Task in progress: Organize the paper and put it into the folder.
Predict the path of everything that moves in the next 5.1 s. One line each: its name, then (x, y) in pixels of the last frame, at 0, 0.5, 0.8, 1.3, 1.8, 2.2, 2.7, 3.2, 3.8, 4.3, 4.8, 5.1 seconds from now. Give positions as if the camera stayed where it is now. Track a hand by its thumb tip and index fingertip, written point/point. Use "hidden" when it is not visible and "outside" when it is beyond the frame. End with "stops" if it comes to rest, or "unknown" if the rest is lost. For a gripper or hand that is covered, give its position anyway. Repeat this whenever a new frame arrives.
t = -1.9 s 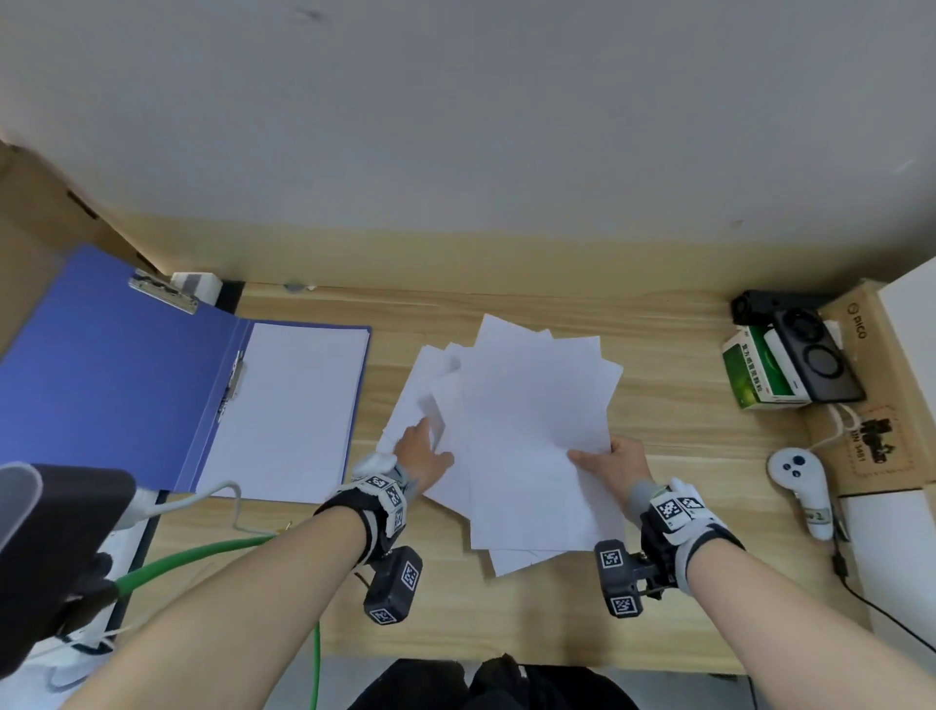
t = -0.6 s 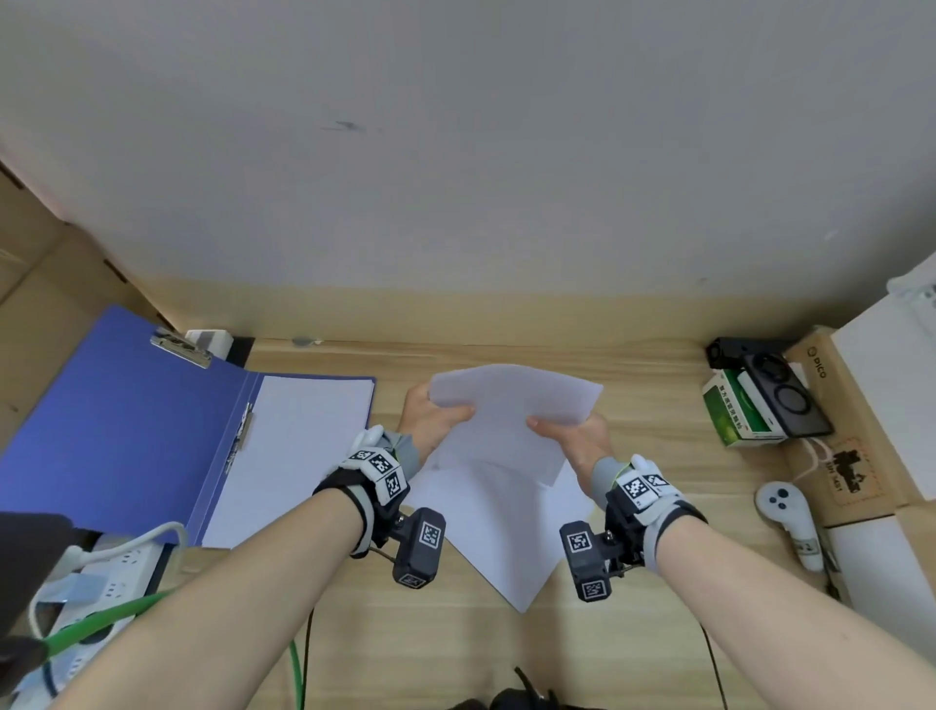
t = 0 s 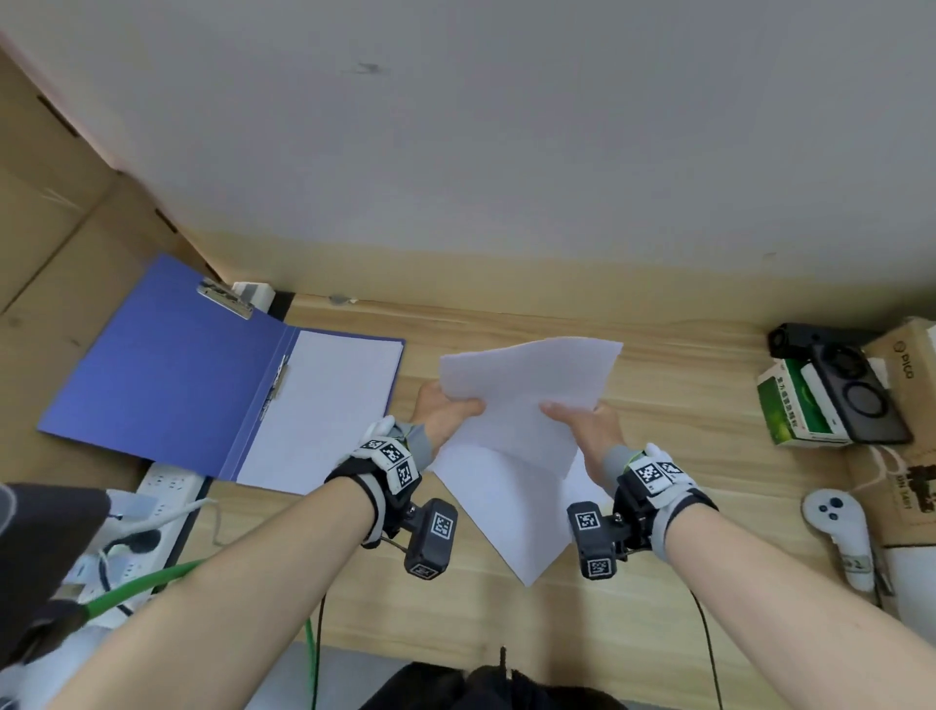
bunch of white paper sheets: (519, 403) (435, 401) (363, 410) (322, 414) (320, 409) (320, 409) (320, 409) (320, 409) (320, 409) (320, 409) (320, 409) hidden
stack of white paper sheets: (519, 512) (519, 512) (519, 512) (519, 512) (519, 512) (495, 450) (507, 468) (524, 391) (491, 382) (453, 383) (377, 390) (300, 399)
left hand: (482, 410)/(482, 387) (375, 443)/(374, 439) (301, 452)/(283, 447) (249, 454)/(250, 440) (293, 429)/(301, 414) (428, 495)/(432, 505) (453, 495)/(450, 483) (477, 427)/(468, 414) (473, 390)/(475, 373) (443, 408)/(439, 392) (356, 429)/(353, 410) (282, 436)/(279, 417)
right hand: (541, 406)/(551, 397) (456, 404)/(463, 398) (396, 406)/(400, 402) (351, 404)/(357, 400) (429, 414)/(431, 402) (547, 439)/(571, 407) (548, 480)/(553, 465) (562, 437)/(569, 426) (536, 390)/(551, 369) (502, 404)/(513, 392) (431, 409)/(438, 405) (372, 423)/(380, 411)

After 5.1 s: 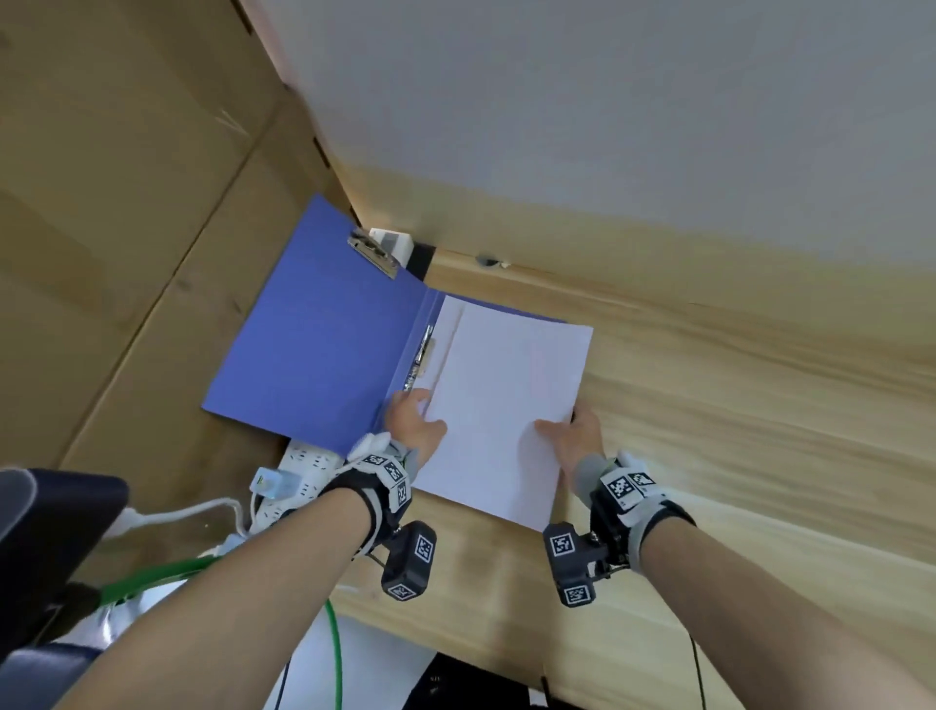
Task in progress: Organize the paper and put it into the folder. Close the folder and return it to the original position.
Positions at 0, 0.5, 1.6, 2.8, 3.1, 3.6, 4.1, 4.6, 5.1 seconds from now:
blue folder: (380, 359) (386, 358) (663, 483) (650, 473) stops
stack of white paper sheets: (500, 410) (490, 416) (777, 541) (905, 485) (890, 495) (806, 519) (765, 520) (750, 519) (824, 481)
left hand: (439, 425)/(431, 399) (426, 432)/(407, 405) (735, 567)/(741, 565) (853, 489)/(853, 465) (835, 504)/(842, 488) (739, 527)/(741, 515) (669, 467)/(676, 456) (671, 479)/(663, 450) (773, 454)/(748, 411)
right hand: (540, 424)/(548, 410) (526, 420)/(530, 418) (866, 569)/(854, 563) outside outside (866, 538)/(867, 526) (819, 538)/(816, 524) (801, 534)/(801, 520) (881, 513)/(883, 495)

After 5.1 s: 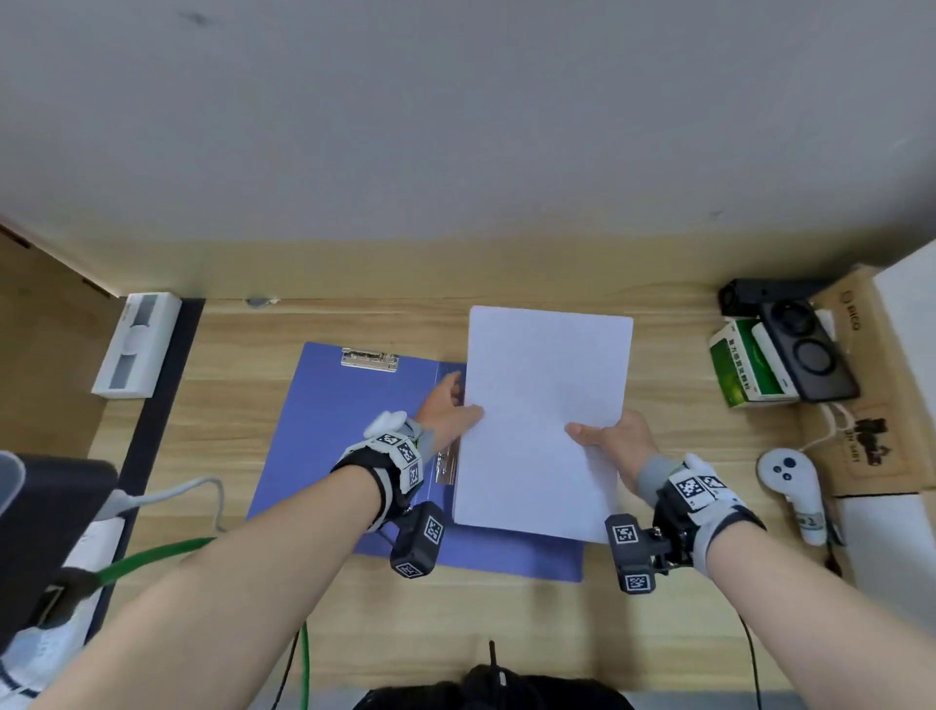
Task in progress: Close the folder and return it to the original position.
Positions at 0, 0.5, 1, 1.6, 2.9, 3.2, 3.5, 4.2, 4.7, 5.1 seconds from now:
stack of white paper sheets: (541, 419) (566, 399) (551, 408) (527, 463) (505, 470) stops
left hand: (481, 407)/(468, 378) (513, 421)/(513, 398) (503, 430)/(496, 410) (456, 501)/(454, 499) (429, 501)/(430, 511) (425, 487)/(424, 502) (432, 434)/(423, 415) (430, 446)/(432, 434) (438, 465)/(423, 444) (436, 463)/(420, 451)
right hand: (565, 431)/(572, 416) (577, 421)/(592, 404) (577, 428)/(584, 422) (550, 467)/(559, 465) (559, 457)/(561, 473) (570, 461)/(575, 469) stops

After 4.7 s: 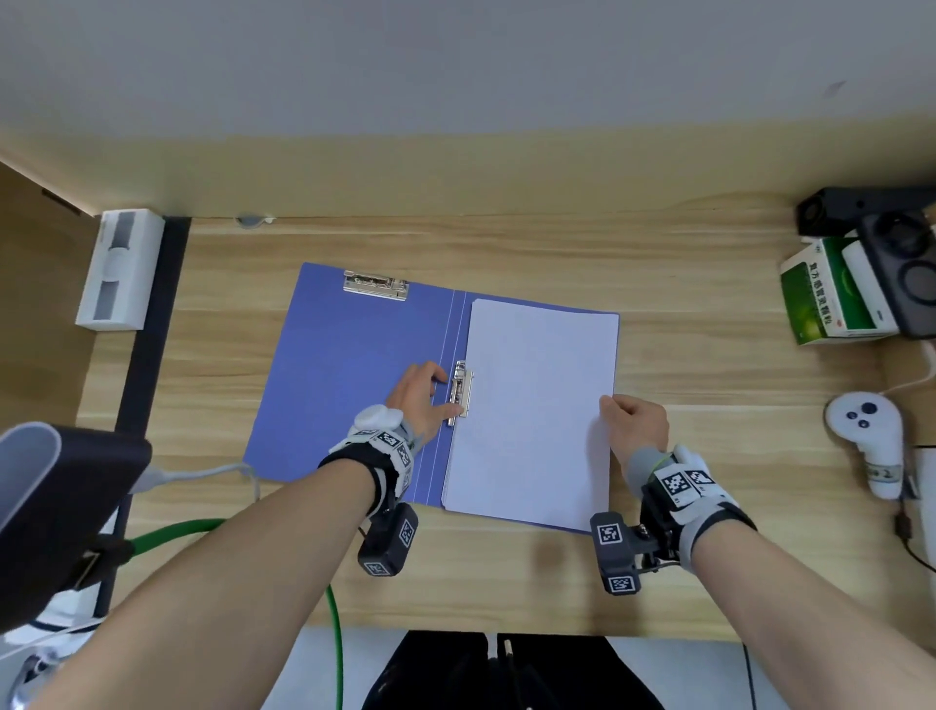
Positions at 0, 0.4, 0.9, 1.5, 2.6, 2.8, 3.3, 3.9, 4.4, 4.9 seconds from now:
blue folder: (436, 392) (436, 392) (436, 392) (435, 399) (438, 425) (440, 425) (494, 475) (536, 428) (493, 390) (328, 329)
stack of white paper sheets: (532, 411) (533, 411) (533, 416) (534, 414) (533, 427) (542, 429) (542, 429) hidden hidden hidden
left hand: (460, 407)/(444, 384) (459, 405)/(439, 391) (457, 418)/(438, 411) (435, 429)/(423, 405) (297, 456)/(248, 450) (283, 449)/(272, 454) (450, 389)/(470, 454) (452, 466)/(446, 472) (421, 444)/(394, 430) (243, 387)/(243, 368)
right hand: (609, 407)/(615, 419) (608, 407)/(614, 418) (609, 407)/(614, 423) (600, 417)/(598, 425) (600, 476)/(596, 472) (612, 493)/(603, 481) (666, 483)/(652, 477) (617, 478)/(616, 473) (548, 454)/(564, 445) (380, 379)/(396, 362)

